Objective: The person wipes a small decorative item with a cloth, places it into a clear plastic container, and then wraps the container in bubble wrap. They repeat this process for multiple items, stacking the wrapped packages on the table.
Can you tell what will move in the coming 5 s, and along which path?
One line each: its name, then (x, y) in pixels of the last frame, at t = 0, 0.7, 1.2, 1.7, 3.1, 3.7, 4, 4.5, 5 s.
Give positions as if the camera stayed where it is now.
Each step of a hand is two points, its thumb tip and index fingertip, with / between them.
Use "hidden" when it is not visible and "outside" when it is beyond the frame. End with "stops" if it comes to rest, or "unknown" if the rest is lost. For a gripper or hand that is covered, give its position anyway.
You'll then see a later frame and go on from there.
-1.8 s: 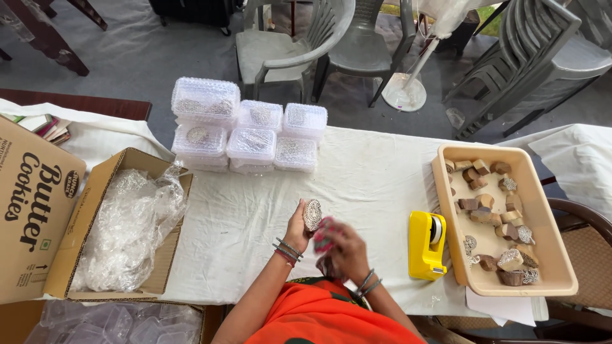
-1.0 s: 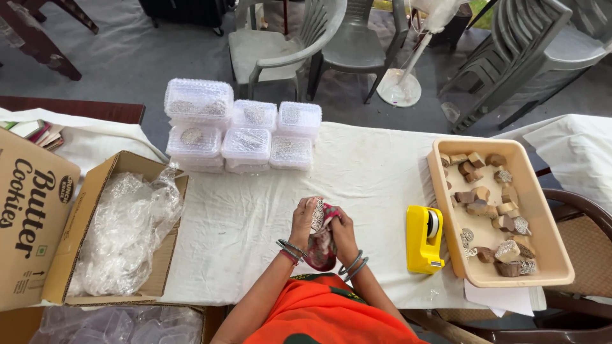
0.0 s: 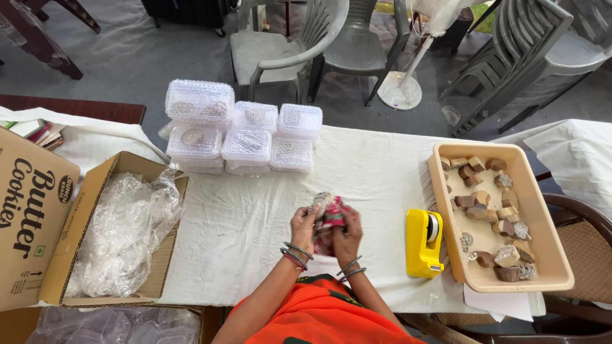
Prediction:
oval carved wooden block: (320, 204) (311, 210) (307, 214) (312, 225) (316, 224) (314, 216) (308, 214) (322, 224) (311, 216)
red patterned cloth: (329, 225) (323, 237) (319, 250) (323, 235) (324, 229) (322, 244) (325, 250) (325, 252) (320, 243)
left hand: (315, 205)/(314, 208) (302, 203)/(312, 200) (298, 200)/(306, 208) (314, 225)/(310, 222) (308, 217)/(317, 212) (304, 211)/(318, 218) (296, 209)/(309, 210) (321, 220)/(314, 209) (317, 215)/(312, 212)
right hand: (339, 223)/(339, 207) (326, 226)/(326, 219) (329, 250)/(320, 238) (328, 231)/(323, 215) (329, 231)/(320, 217) (328, 223)/(327, 210) (330, 243)/(323, 229) (332, 227)/(332, 215) (326, 240)/(322, 237)

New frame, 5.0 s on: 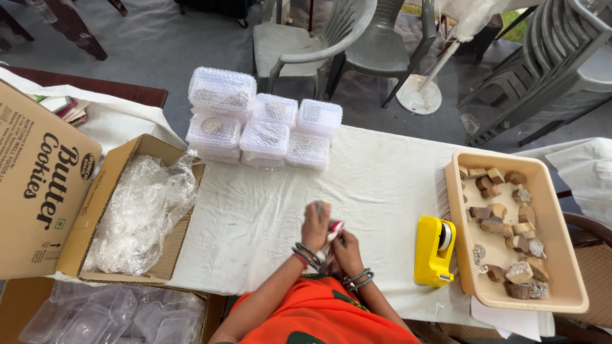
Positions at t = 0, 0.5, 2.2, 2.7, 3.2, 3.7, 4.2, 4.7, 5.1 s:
oval carved wooden block: (320, 211) (325, 225) hidden hidden (380, 212) stops
red patterned cloth: (333, 236) (394, 257) (394, 257) (394, 257) (394, 257) (394, 257) (394, 257) (381, 250) (336, 238)
clear hinged plastic container: hidden hidden outside outside outside (307, 238) (324, 245) (320, 224) (325, 210)
left hand: (329, 209)/(324, 206) (327, 213)/(325, 211) outside outside outside (323, 287)/(320, 277) (316, 224)/(316, 216) (302, 208)/(310, 206) (315, 212)/(322, 207)
right hand: (336, 235)/(332, 231) (359, 234)/(370, 220) unknown

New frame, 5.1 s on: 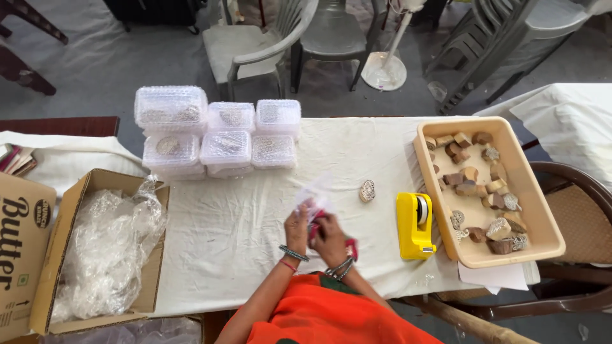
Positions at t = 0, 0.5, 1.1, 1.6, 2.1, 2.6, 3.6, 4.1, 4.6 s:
red patterned cloth: (323, 229) (298, 231) (308, 199) (327, 220) (319, 231) (336, 215) (319, 214) (343, 214) (324, 215)
clear hinged plastic container: (312, 203) (295, 193) (303, 196) (305, 191) (302, 211) (312, 210) (302, 205) (316, 211) (325, 232)
left hand: (303, 207)/(309, 200) (280, 194)/(289, 186) (291, 201)/(305, 199) (285, 195)/(300, 189) (285, 191)/(298, 187) (293, 195)/(293, 188) (294, 200)/(299, 190) (301, 203)/(303, 199) (323, 215)/(319, 186)
right hand: (319, 232)/(318, 221) (309, 235)/(299, 225) (311, 199)/(307, 184) (306, 212)/(294, 193) (333, 210)/(326, 202) (338, 215)/(339, 199) (307, 223)/(302, 208) (347, 205)/(344, 196) (324, 204)/(316, 200)

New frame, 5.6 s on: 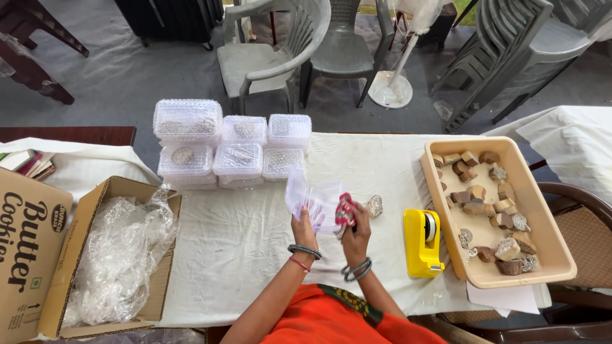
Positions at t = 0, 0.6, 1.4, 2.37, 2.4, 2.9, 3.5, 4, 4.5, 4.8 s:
red patterned cloth: (345, 212) (332, 230) (348, 206) (360, 209) (351, 208) (323, 219) (311, 251) (338, 266) (394, 253) (394, 253)
clear hinged plastic container: (314, 203) (306, 207) (322, 202) (310, 205) (309, 205) (311, 201) (318, 197) (312, 205) (319, 212) (332, 204)
left hand: (305, 207)/(305, 200) (302, 210)/(304, 205) (319, 214)/(322, 205) (297, 206)/(301, 195) (299, 206)/(303, 195) (308, 211)/(315, 207) (312, 203)/(316, 196) (308, 202)/(311, 195) (309, 200)/(315, 201) (312, 223)/(296, 208)
right hand: (349, 220)/(350, 204) (334, 244)/(327, 225) (340, 216)/(344, 205) (374, 205)/(363, 197) (363, 206)/(352, 201) (321, 219)/(322, 201) (310, 244)/(304, 233) (347, 255)/(337, 248) (342, 226)/(343, 219) (349, 218)/(349, 214)

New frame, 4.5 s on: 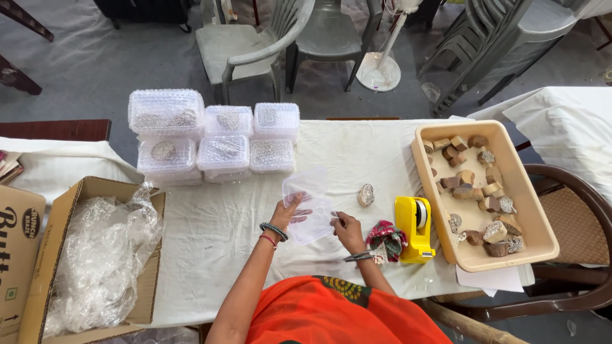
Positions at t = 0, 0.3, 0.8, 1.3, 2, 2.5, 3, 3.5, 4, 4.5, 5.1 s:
oval carved wooden block: (365, 195) (365, 195) (362, 190) (343, 195) (319, 202) stops
clear hinged plastic container: (309, 207) (322, 197) (318, 197) (318, 197) (318, 197) (318, 197) (318, 197) (318, 197) (321, 204) stops
left hand: (298, 195)/(304, 195) (302, 216)/(285, 202) (309, 224)/(302, 203) (308, 224)/(303, 204) (313, 223)/(309, 215) outside/(422, 327) outside/(400, 334) (227, 340)/(226, 340) (304, 200)/(296, 195) (315, 223)/(307, 195) (311, 223)/(308, 195)
right hand: (333, 219)/(333, 212) (339, 209)/(339, 205) (355, 199)/(366, 195) (337, 205)/(351, 190) (328, 205)/(340, 195) (364, 189)/(369, 181) (355, 206)/(356, 196) (336, 183)/(337, 161) (334, 222)/(331, 209) (335, 220)/(337, 189) (333, 224)/(336, 190)

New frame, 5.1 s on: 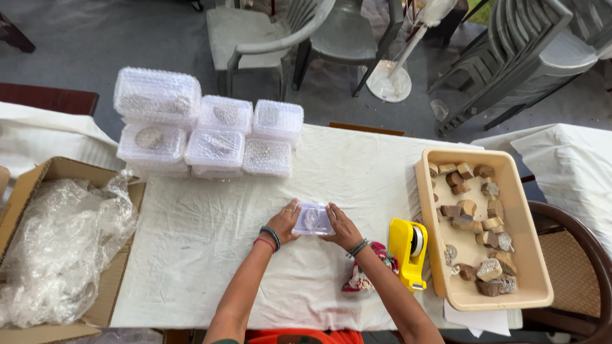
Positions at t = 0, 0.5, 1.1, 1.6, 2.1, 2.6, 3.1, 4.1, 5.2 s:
clear hinged plastic container: (313, 219) (314, 214) (307, 206) (310, 212) stops
sheet of bubble wrap: hidden (109, 210) (109, 210) (109, 210) (109, 210) (131, 214) (188, 235) (213, 224) (321, 267)
left hand: (298, 235)/(298, 204) (301, 229)/(303, 197) (257, 339)/(278, 309) (296, 283)/(296, 280) (152, 251)/(153, 249) (147, 233)/(104, 209) (137, 247)/(123, 245) (142, 216)/(133, 207) (317, 245)/(320, 236)
right hand: (321, 239)/(329, 204) (321, 235)/(330, 200) (316, 221)/(325, 191) (312, 228)/(322, 190) (139, 223)/(121, 205) (159, 198)/(159, 193) (243, 191)/(244, 194) (273, 213)/(273, 211) (332, 245)/(331, 232)

